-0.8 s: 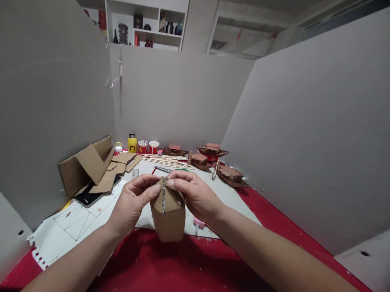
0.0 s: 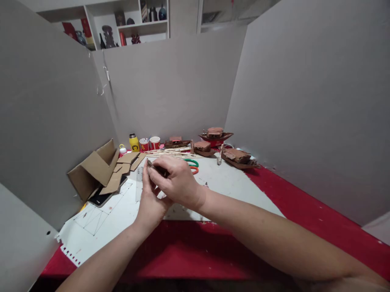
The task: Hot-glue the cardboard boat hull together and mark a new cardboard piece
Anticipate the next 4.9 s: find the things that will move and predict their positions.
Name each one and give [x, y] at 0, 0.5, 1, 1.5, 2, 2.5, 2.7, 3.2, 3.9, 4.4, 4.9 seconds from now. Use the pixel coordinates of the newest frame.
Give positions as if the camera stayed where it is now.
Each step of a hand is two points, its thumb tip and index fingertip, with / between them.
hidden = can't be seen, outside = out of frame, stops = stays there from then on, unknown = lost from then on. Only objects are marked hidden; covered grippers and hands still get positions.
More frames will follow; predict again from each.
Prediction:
unpainted cardboard boat hull: [158, 174] [166, 183] [178, 180] [177, 173] [170, 195] [171, 193] [171, 192] [182, 199] [179, 207] [182, 202] [182, 203]
pink hot glue gun: [215, 210] [215, 210] [215, 210] [215, 210] [215, 210] [215, 210] [217, 209] [232, 184] stops
left hand: [180, 193]/[154, 161] [144, 177]/[146, 160] [163, 174]/[166, 173] [152, 169]/[153, 175] [125, 168]/[126, 168] [157, 173]/[155, 171] [163, 186]/[161, 188] [171, 193]/[170, 199] [168, 196]/[171, 203] stops
right hand: [151, 167]/[152, 175] [180, 173]/[179, 182] [187, 196]/[185, 196] [189, 184]/[185, 180] [181, 183]/[178, 184] [215, 199]/[211, 191] [220, 211]/[218, 206] [215, 177]/[214, 174] [179, 195]/[184, 200] [188, 191]/[190, 194] [188, 193]/[190, 196]

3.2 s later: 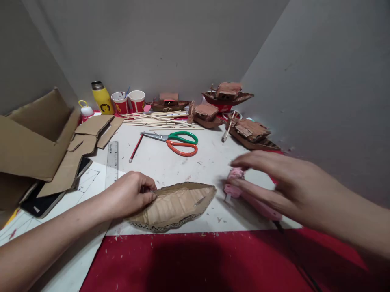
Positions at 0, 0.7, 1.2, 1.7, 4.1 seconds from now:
unpainted cardboard boat hull: [172, 206] [166, 216] [170, 209] [170, 210] [156, 229]
left hand: [155, 195]/[154, 203] [150, 197]/[154, 206] [151, 200]/[149, 206] [149, 201]/[150, 208] unknown
right hand: [233, 180]/[228, 171] [167, 196]/[172, 201] [180, 188]/[182, 192] [179, 191]/[182, 196] [165, 180]/[178, 196]

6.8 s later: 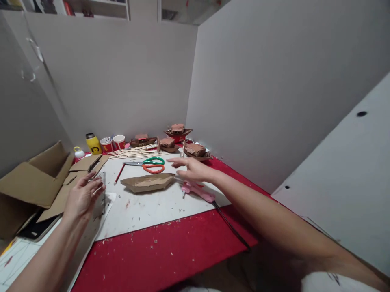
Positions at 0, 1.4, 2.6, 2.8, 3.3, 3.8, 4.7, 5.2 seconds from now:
brown model boat with canopy and long oar: [195, 152] [178, 152] [151, 179] [152, 179] [152, 179] [174, 158] [193, 157] [202, 156]
left hand: [102, 181]/[96, 174] [126, 174]/[128, 178] [126, 175]/[130, 179] [126, 175]/[129, 179] [126, 176]/[128, 180] [127, 175]/[126, 176] [122, 177]/[119, 175] [132, 192]/[136, 183]
right hand: [181, 171]/[170, 161] [185, 157]/[184, 155] [164, 170]/[164, 171] [165, 170]/[164, 171] [164, 167]/[168, 172] [186, 157]/[188, 156] unknown

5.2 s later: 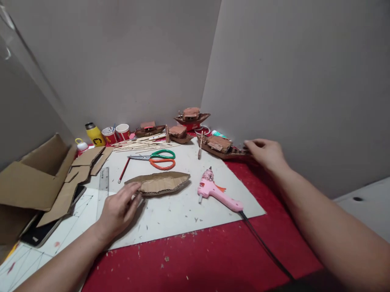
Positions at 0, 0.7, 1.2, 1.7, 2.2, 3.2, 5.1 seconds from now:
unpainted cardboard boat hull: [158, 184] [151, 200] [149, 207] [149, 217] [154, 220] [135, 181] [131, 217]
left hand: [137, 197]/[141, 186] [144, 224]/[144, 219] [139, 196]/[135, 204] [141, 202]/[137, 207] [141, 202]/[139, 210] [107, 165]/[127, 159] [94, 193]/[114, 178]
right hand: [245, 143]/[244, 147] [247, 140]/[244, 143] [179, 179]/[177, 181] [151, 196]/[155, 196] [152, 198]/[155, 201] [141, 170]/[143, 175] [111, 188]/[118, 195]

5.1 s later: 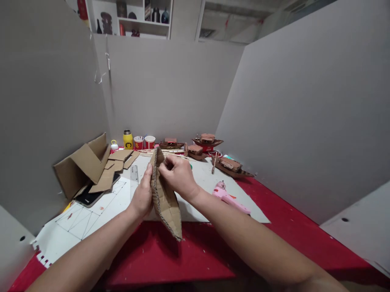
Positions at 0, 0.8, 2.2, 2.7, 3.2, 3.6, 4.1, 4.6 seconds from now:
unpainted cardboard boat hull: [165, 195] [163, 195] [140, 179] [142, 179] [142, 180] [145, 183] [162, 171] [169, 164]
left hand: [151, 166]/[162, 161] [152, 165]/[169, 171] [131, 156]/[147, 161] [135, 158]/[151, 162] [136, 158]/[153, 162] [136, 164]/[150, 166] [142, 163]/[148, 169] [150, 165]/[154, 162]
right hand: [162, 166]/[167, 170] [165, 165]/[169, 170] [184, 213]/[175, 210] unknown

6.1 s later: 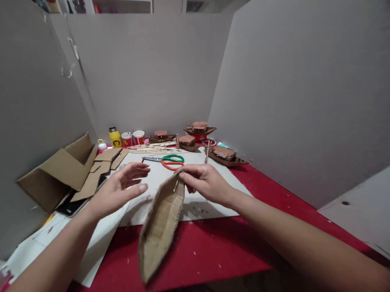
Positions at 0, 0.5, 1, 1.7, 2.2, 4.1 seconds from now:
unpainted cardboard boat hull: [161, 223] [166, 245] [167, 244] [166, 245] [170, 247] [120, 246]
left hand: [148, 188]/[148, 171] [164, 204]/[164, 204] [165, 207]/[167, 205] [163, 207]/[166, 211] [166, 208]/[168, 217] [125, 212]/[138, 228]
right hand: [178, 174]/[175, 182] [167, 201]/[165, 200] [173, 203]/[171, 209] [170, 205]/[166, 211] [173, 206]/[169, 215] unknown

